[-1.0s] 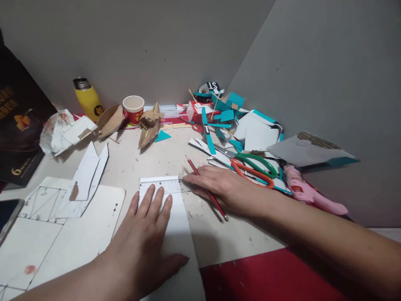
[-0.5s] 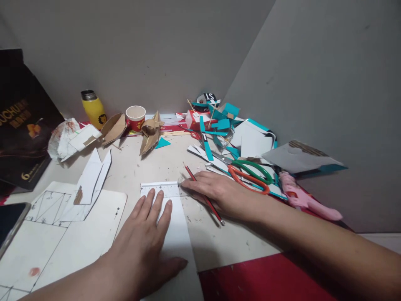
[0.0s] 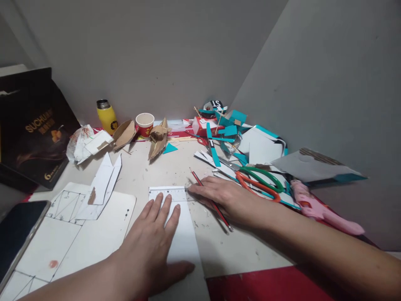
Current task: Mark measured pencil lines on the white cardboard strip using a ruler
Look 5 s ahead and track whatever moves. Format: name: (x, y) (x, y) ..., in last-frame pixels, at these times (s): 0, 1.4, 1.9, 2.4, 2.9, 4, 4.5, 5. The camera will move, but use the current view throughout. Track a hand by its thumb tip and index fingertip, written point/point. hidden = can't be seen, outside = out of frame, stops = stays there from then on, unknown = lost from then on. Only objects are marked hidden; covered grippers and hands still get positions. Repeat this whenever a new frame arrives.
red pencil: (211, 200) (178, 178) (174, 183) hidden hidden (210, 170) hidden hidden
right hand: (200, 199)/(188, 192) (175, 181)/(166, 180) (171, 183)/(173, 187) unknown

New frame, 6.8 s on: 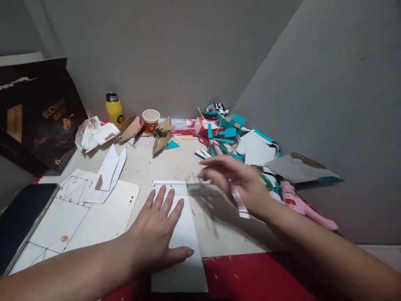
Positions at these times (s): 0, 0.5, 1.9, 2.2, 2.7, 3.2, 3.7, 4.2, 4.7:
red pencil: (236, 195) (197, 183) (181, 181) stops
left hand: (193, 254)/(182, 202) (186, 250)/(183, 201) (178, 229)/(179, 200) (177, 226)/(179, 201) (182, 230)/(180, 200) (190, 240)/(180, 200) (188, 241)/(180, 200) (183, 240)/(180, 201) (183, 239)/(181, 201)
right hand: (207, 176)/(199, 167) (191, 180)/(183, 174) (224, 145)/(228, 143) (224, 145)/(229, 142) (229, 138)/(233, 136) (226, 144)/(226, 138) (224, 143)/(223, 138) (225, 138)/(225, 133) (227, 137)/(228, 132)

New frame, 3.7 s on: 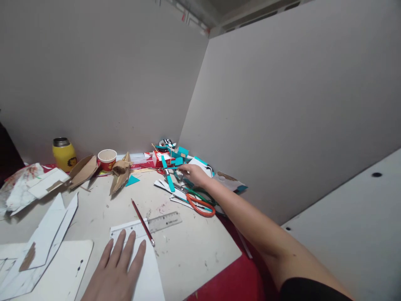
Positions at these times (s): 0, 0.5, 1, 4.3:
narrow teal cardboard strip: (167, 174) (167, 174) (167, 174) (101, 213)
left hand: (155, 299)/(145, 245) outside/(145, 247) (151, 299)/(146, 246) (124, 232)/(119, 237)
right hand: (178, 173)/(176, 169) (178, 169)/(177, 165) (179, 168)/(180, 163) (180, 165)/(181, 161)

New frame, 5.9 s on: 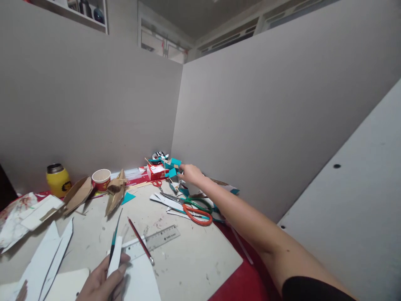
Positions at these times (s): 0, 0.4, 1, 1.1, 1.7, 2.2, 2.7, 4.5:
small cardboard boat with teal sail: (174, 183) (174, 183) (172, 183) (171, 183) (146, 184) (138, 181) stops
right hand: (178, 177)/(179, 172) (174, 178)/(175, 172) (177, 188)/(176, 183) (176, 190)/(175, 185) (150, 194)/(150, 189) (146, 189)/(144, 183) (147, 188)/(145, 182) (137, 178)/(136, 175)

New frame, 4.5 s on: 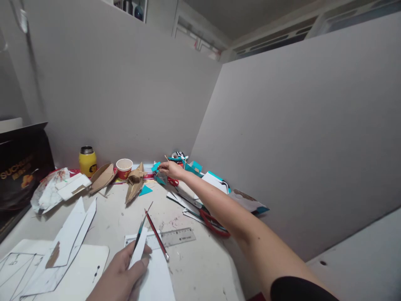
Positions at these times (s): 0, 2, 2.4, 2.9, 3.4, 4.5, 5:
long teal and white cardboard boat: (195, 169) (195, 169) (195, 169) (195, 169) (192, 164) (184, 162) (180, 161)
right hand: (156, 172)/(155, 168) (189, 158)/(190, 155) (164, 172)/(164, 168) (197, 164)/(199, 162) (187, 165)/(189, 162) (183, 166)/(186, 163) (172, 167)/(174, 163)

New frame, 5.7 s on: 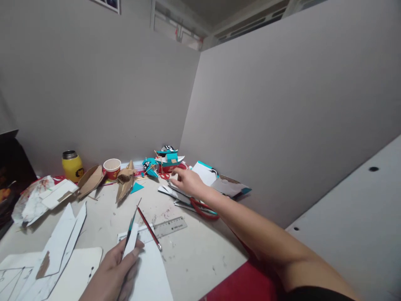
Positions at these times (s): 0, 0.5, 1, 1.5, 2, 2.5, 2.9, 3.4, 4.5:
narrow teal cardboard strip: (131, 226) (129, 227) (132, 240) (143, 220) (141, 220) (133, 236) (142, 230) (154, 252) (143, 299)
narrow white cardboard strip: (131, 244) (130, 241) (130, 271) (135, 256) (132, 261) (144, 250) (138, 258) (133, 286) (117, 296)
left hand: (143, 245)/(144, 244) (140, 242)/(139, 260) (143, 245)/(145, 268) (140, 245)/(148, 263) (138, 244)/(142, 257) (137, 241)/(140, 252) (140, 244)/(148, 267) (146, 249)/(146, 282) (126, 251)/(125, 249)
right hand: (171, 179)/(173, 176) (179, 231)/(177, 228) (134, 243)/(144, 258) (143, 219)/(153, 230) (145, 216)/(147, 226) (156, 205)/(155, 211) (151, 213)/(149, 219) (146, 254)/(141, 250) outside/(123, 282)

